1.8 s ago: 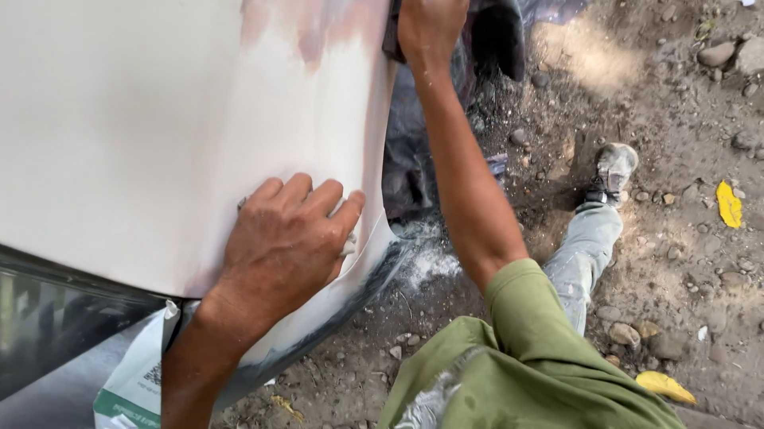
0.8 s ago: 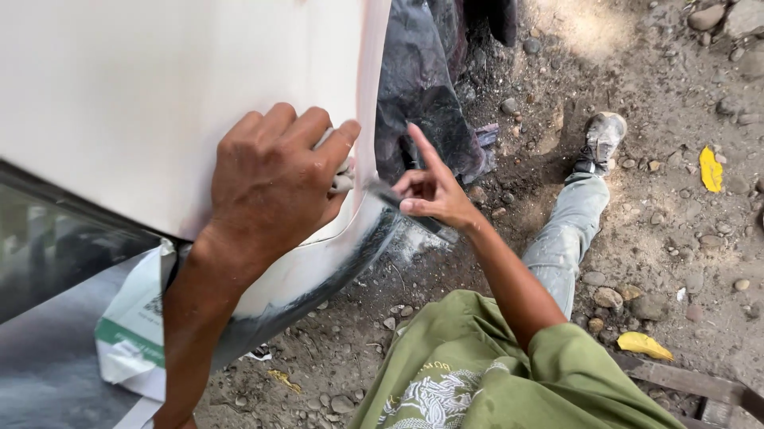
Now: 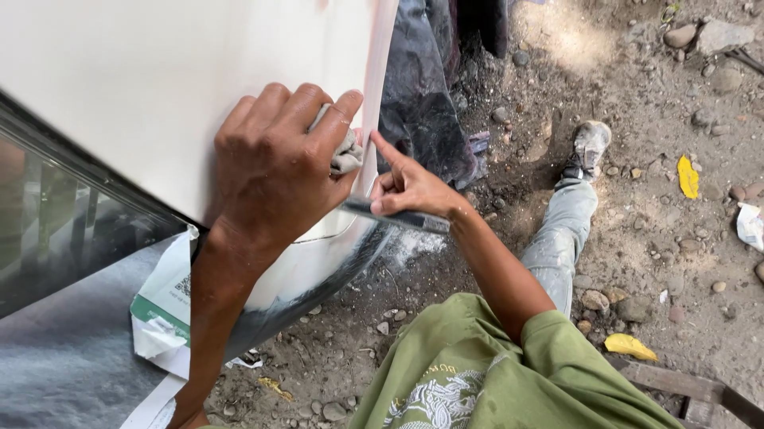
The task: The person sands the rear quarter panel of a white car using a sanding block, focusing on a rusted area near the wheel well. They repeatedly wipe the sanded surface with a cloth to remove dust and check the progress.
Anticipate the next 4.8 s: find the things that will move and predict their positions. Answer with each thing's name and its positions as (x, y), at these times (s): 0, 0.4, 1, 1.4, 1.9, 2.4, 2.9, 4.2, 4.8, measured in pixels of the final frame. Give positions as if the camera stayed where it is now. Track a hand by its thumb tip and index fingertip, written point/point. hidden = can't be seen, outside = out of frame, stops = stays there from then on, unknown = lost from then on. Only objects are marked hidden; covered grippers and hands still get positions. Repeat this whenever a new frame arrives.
dark sanding block: (398, 216) (400, 224) (397, 251) (376, 181) (374, 178) (372, 142) (408, 192) (370, 184) (372, 206)
left hand: (352, 153)/(352, 93) (358, 151)/(353, 92) (356, 147)/(353, 90) (350, 145)/(351, 91) (345, 143)/(347, 94) (340, 136)/(344, 96) (349, 153)/(343, 99) (348, 142)/(350, 98) (329, 127)/(324, 130)
right hand: (373, 209)/(376, 131) (382, 223)/(380, 150) (381, 245)/(368, 182) (372, 178)/(389, 145) (371, 178)/(385, 146) (372, 143)/(387, 109) (392, 200)/(386, 99) (372, 172)/(386, 144) (375, 202)/(392, 170)

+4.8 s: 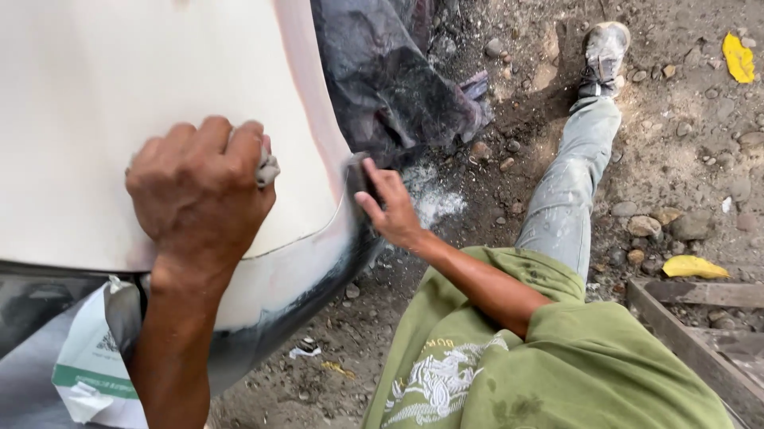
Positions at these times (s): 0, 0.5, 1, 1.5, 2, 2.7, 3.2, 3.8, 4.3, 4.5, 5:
dark sanding block: (357, 197) (345, 159) (338, 193) (339, 171) (328, 146) (353, 104) (322, 89) (330, 124) (353, 175) (361, 191) (377, 226)
crumpled gray cloth: (264, 166) (263, 167) (274, 183) (276, 186) (274, 173) (276, 177) (276, 175) (282, 178) hidden hidden hidden
left hand: (251, 138)/(247, 143) (274, 144)/(261, 116) (259, 157)/(252, 161) (264, 164)/(258, 169) (270, 158)/(269, 122) (276, 162)/(276, 126) (271, 169)/(274, 123) (266, 165)/(270, 127) (245, 133)/(226, 103) (232, 118)/(212, 101) (239, 118)/(227, 116)
right hand: (359, 191)/(369, 154) (340, 160)/(352, 125) (338, 181)/(349, 145) (334, 161)/(347, 124) (328, 147)/(343, 106) (357, 108)/(363, 69) (319, 95)/(333, 47) (328, 117)/(335, 69) (313, 110)/(320, 60) (328, 182)/(329, 152) (363, 200)/(361, 176)

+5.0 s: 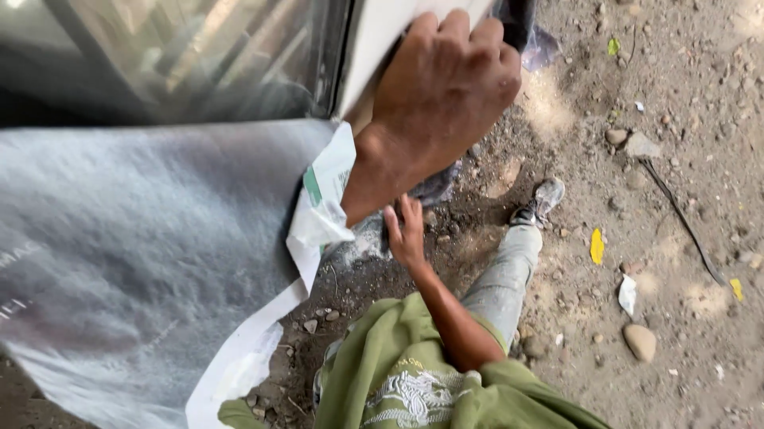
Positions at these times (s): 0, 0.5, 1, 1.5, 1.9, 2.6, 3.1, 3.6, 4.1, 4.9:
dark sanding block: (390, 232) (509, 24) outside outside outside (439, 119) (425, 143) (422, 150) (427, 128) (421, 156)
crumpled gray cloth: hidden hidden (498, 135) (487, 121) (486, 125) (488, 120) (480, 137) (420, 123) (368, 111) (383, 73)
left hand: (485, 74)/(479, 65) (478, 97)/(491, 73) (473, 114)/(509, 71) (462, 103)/(496, 66) (459, 104)/(490, 73) (461, 101)/(499, 63) (476, 106)/(478, 93) (451, 99)/(440, 115) (411, 146)/(395, 151) (439, 114)/(431, 116)
right hand: (394, 203)/(402, 182) (509, 20)/outside outside outside outside (442, 105)/(471, 75) (429, 127)/(455, 104) (421, 140)/(449, 118) (424, 127)/(452, 106) (417, 148)/(444, 127)

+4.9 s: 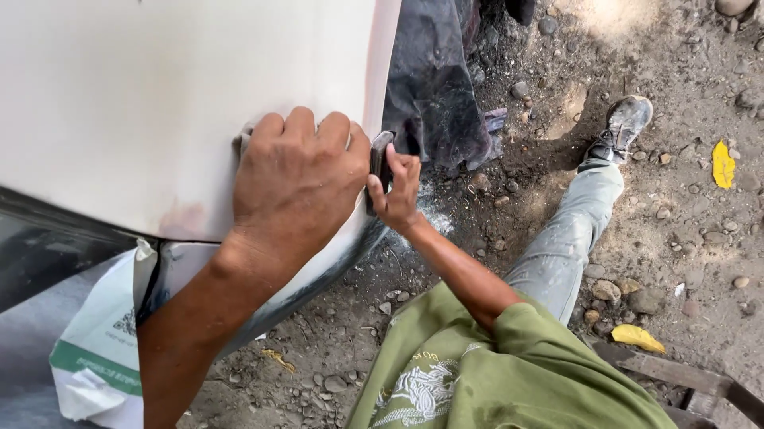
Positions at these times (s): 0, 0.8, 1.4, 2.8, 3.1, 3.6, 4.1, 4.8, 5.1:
dark sanding block: (378, 170) (384, 87) (376, 153) (377, 148) (384, 120) (376, 97) (386, 43) outside outside
crumpled gray cloth: (245, 141) (244, 144) (242, 151) (244, 156) (249, 151) (243, 147) (243, 156) (245, 175) (268, 192)
left hand: (336, 152)/(328, 158) (335, 156)/(330, 162) (336, 163)/(328, 164) (335, 177)/(334, 171) (338, 172)/(343, 159) (335, 179)/(339, 163) (337, 177)/(343, 146) (327, 185)/(340, 155) (339, 160)/(347, 133)
right hand: (374, 161)/(394, 131) (383, 91)/(405, 54) (372, 146)/(393, 115) (373, 144)/(393, 112) (383, 109)/(407, 68) (376, 76)/(405, 28) (388, 6)/outside outside outside

